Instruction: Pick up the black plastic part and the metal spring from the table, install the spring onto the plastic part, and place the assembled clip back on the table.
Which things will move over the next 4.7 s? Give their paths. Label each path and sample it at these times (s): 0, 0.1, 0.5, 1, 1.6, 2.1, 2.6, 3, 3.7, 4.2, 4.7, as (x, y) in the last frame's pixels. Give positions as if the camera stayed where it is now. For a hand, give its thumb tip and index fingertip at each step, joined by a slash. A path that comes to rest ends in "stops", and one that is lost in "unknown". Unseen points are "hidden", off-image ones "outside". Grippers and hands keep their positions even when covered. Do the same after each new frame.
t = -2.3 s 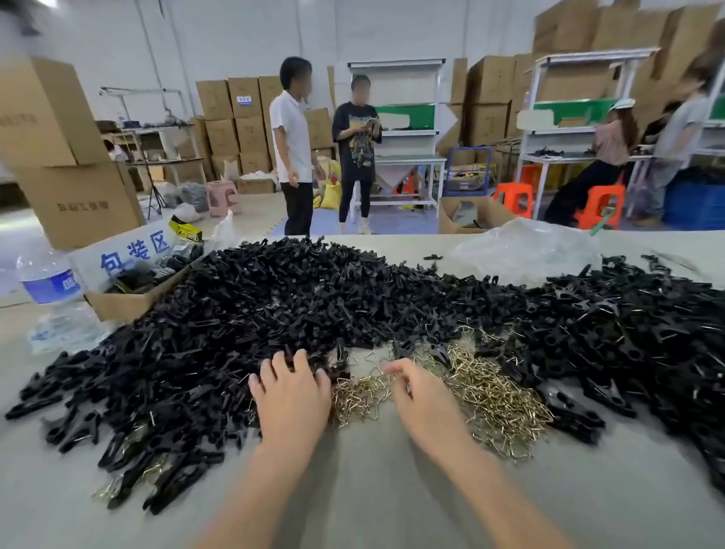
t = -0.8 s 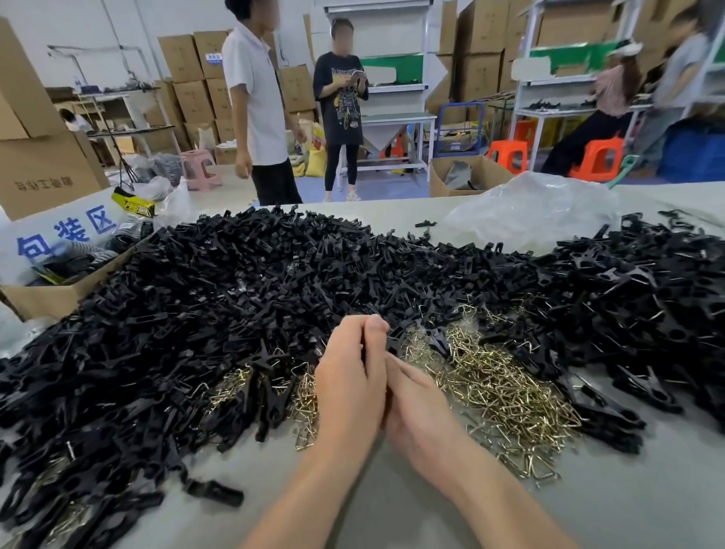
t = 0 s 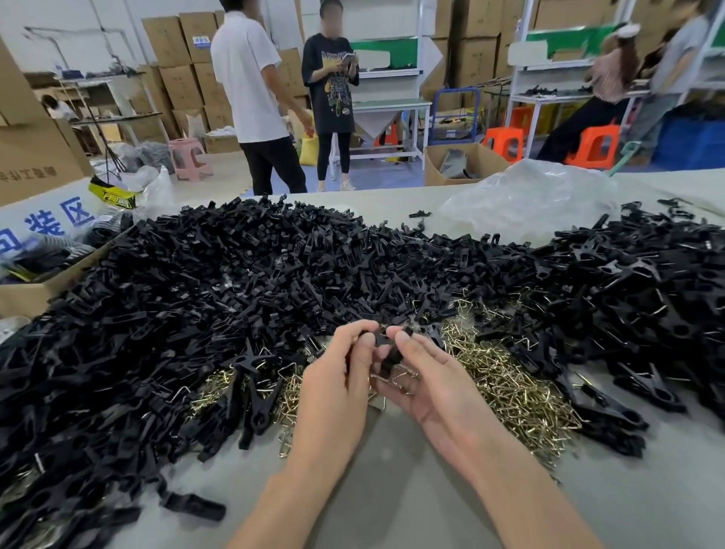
black plastic clip: (389, 349) (386, 360) (407, 367) (405, 341) (384, 338) (389, 337) (384, 340) (383, 339) (387, 333) (417, 325) (403, 339)
left hand: (371, 338)/(384, 327) (353, 327)/(370, 316) (344, 333)/(350, 318) (355, 342)/(377, 319) (370, 346)/(379, 330) (390, 354)/(390, 330) (366, 343)/(376, 336) (367, 340)/(375, 338) (383, 351)/(380, 325) (376, 355)/(374, 334) (371, 374)/(372, 373)
right hand: (392, 334)/(377, 330) (385, 339)/(369, 341) (404, 324)/(389, 341) (405, 337)/(391, 322) (397, 338)/(384, 323) (401, 337)/(390, 324) (393, 342)/(383, 327) (392, 342)/(381, 328) (394, 339)/(390, 317) (411, 331)/(399, 322) (401, 347)/(394, 322)

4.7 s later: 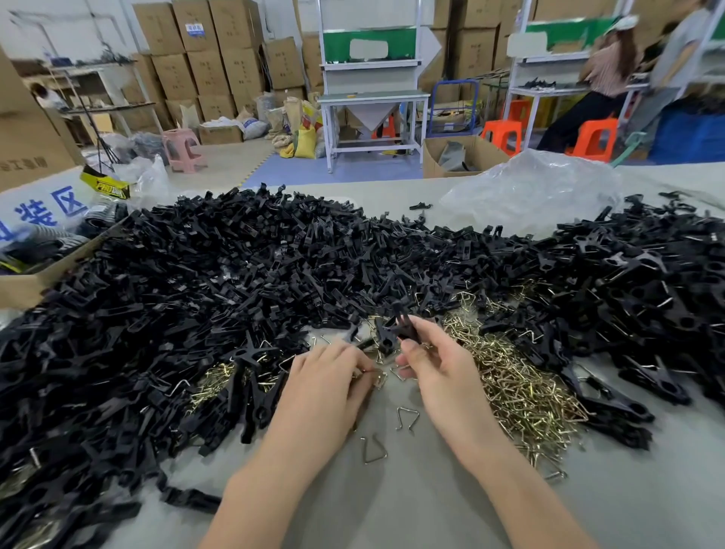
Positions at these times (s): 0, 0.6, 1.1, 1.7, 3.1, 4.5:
black plastic clip: (407, 332) (394, 330) (404, 326) (384, 348) (352, 360) (528, 267)
brass metal spring: (375, 374) (372, 354) (374, 342) (372, 356) hidden hidden
left hand: (374, 367)/(375, 366) (365, 352)/(382, 348) (353, 344)/(376, 324) (367, 340)/(375, 336) (391, 351)/(407, 340) (361, 326)/(390, 323)
right hand: (404, 340)/(398, 314) (390, 344)/(375, 327) (400, 344)/(391, 321) (394, 354)/(371, 329) (366, 386)/(346, 362) (512, 267)/(492, 271)

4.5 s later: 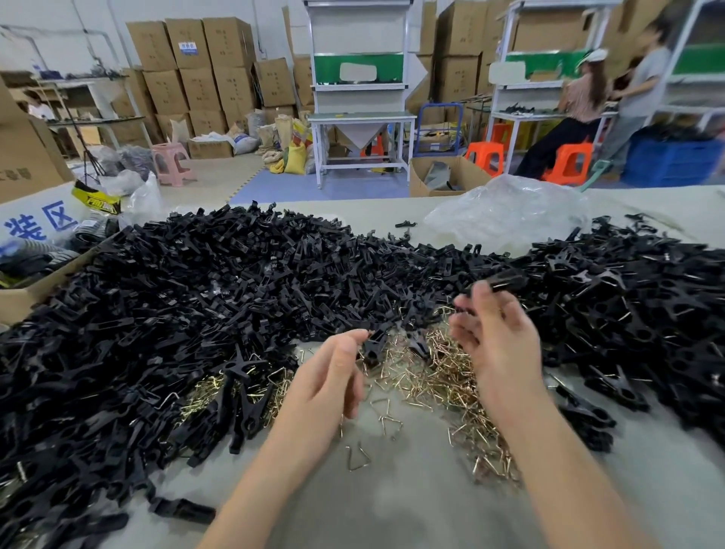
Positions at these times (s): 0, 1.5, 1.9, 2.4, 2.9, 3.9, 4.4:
black plastic clip: hidden (381, 357) (382, 342) (395, 346) (385, 339) (366, 353) (363, 359)
black plastic clip half: hidden hidden hidden (262, 342) (365, 360) (360, 357) (357, 364)
left hand: (347, 338)/(374, 335) (333, 331)/(339, 316) (284, 332)/(282, 307) (263, 351)/(261, 341) (344, 337)/(357, 352) (356, 343)/(363, 331) (358, 346)/(364, 333)
right hand: (484, 284)/(467, 287) (364, 352)/(355, 339) (385, 352)/(371, 326) (380, 360)/(375, 328) (380, 356)/(375, 322) (361, 366)/(362, 325) (359, 369)/(358, 331)

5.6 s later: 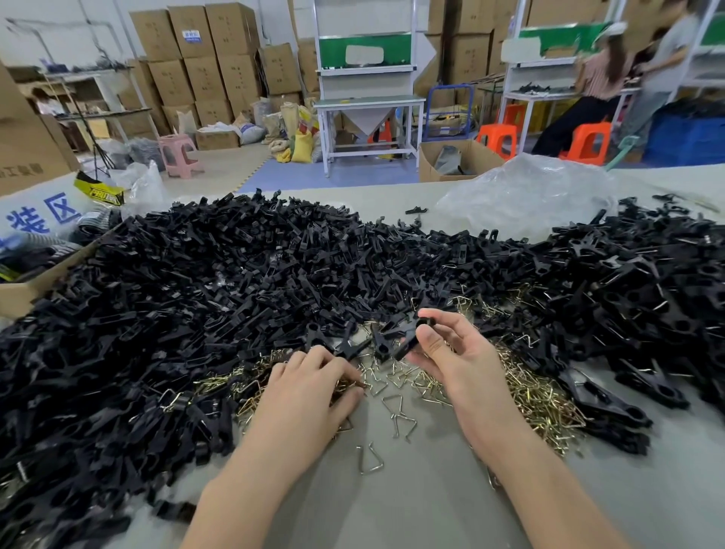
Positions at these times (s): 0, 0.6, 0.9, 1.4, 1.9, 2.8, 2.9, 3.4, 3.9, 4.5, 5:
black plastic clip: (412, 338) (398, 340) (397, 340) (389, 344) (395, 337) (384, 341) (380, 350) (343, 366) (351, 359) hidden hidden
brass metal spring: (360, 386) (362, 366) (363, 357) (363, 349) (367, 342) (368, 342) (374, 341) (351, 355) hidden hidden hidden
left hand: (365, 381)/(362, 369) (356, 363)/(371, 358) (364, 359)/(366, 366) (359, 349)/(363, 350) (359, 342)/(366, 347) (379, 347)/(381, 356) (384, 345)/(395, 354) (385, 348)/(397, 369) (378, 332)/(363, 395) (342, 328)/(352, 322) (291, 346)/(280, 346)
right hand: (416, 330)/(415, 314) (412, 334)/(410, 316) (413, 336)/(407, 317) (408, 334)/(396, 322) (411, 336)/(406, 315) (401, 349)/(396, 329) (397, 350)/(387, 330) (371, 364)/(352, 345) (358, 379)/(346, 346) (551, 284)/(538, 283) (400, 351)/(381, 323)

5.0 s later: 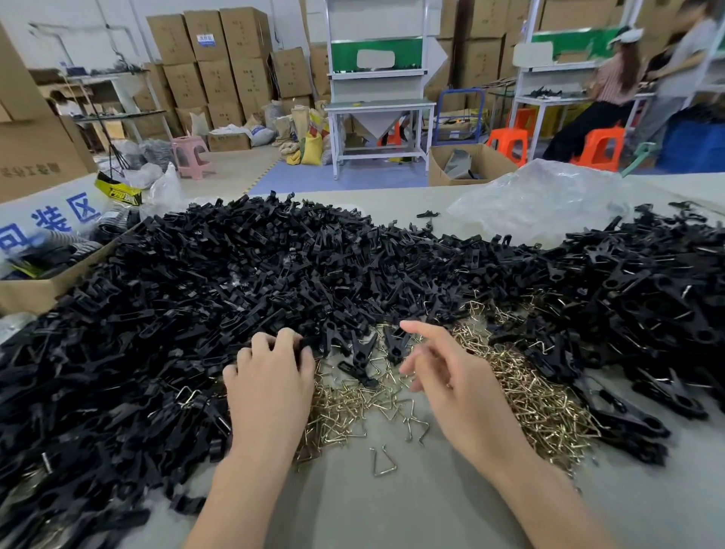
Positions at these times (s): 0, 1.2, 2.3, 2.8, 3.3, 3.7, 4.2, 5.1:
black plastic clip: (297, 346) (393, 344) (395, 347) (400, 350) (419, 338) (415, 338) (402, 346) (395, 345)
brass metal spring: hidden hidden hidden hidden (388, 392) (384, 357) (375, 340) (382, 339)
left hand: (305, 347)/(294, 347) (375, 350)/(392, 335) (381, 346)/(397, 324) (382, 350)/(397, 327) (404, 390)/(398, 370) (382, 354)/(384, 357) (364, 334)/(369, 338) (369, 331)/(372, 334)
right hand: (415, 354)/(397, 326) (402, 356)/(390, 331) (398, 361)/(390, 335) (400, 368)/(396, 341) (421, 353)/(421, 318) (422, 353)/(421, 331) (414, 355)/(410, 334) (405, 356)/(398, 326)

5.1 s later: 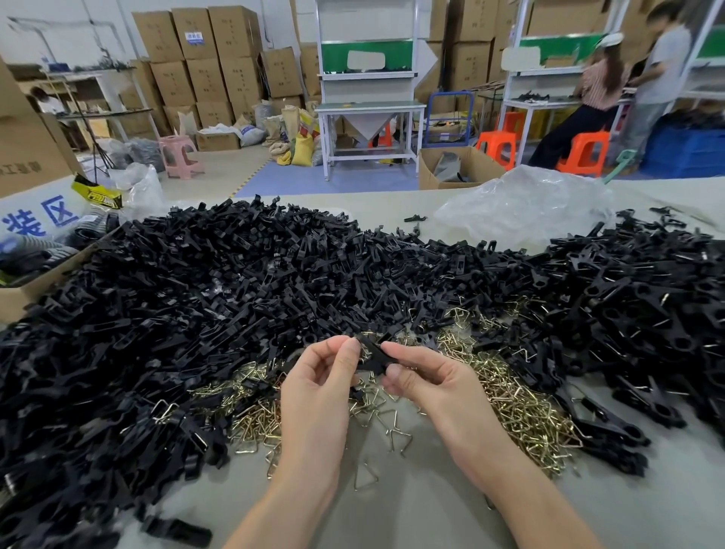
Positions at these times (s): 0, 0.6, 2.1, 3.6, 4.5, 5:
black plastic clip: (376, 357) (378, 358) (344, 373) hidden hidden hidden
black plastic clip: hidden hidden hidden (298, 360) (380, 376) (403, 356)
left hand: (351, 342)/(354, 344) (355, 341)/(359, 347) (376, 357)/(382, 370) (313, 364)/(297, 340) (389, 375)/(393, 334) (394, 370)/(380, 338)
right hand: (386, 369)/(380, 337) (390, 368)/(381, 344) (382, 374)/(368, 354) (408, 359)/(389, 341) (381, 360)/(363, 349) (417, 341)/(396, 347)

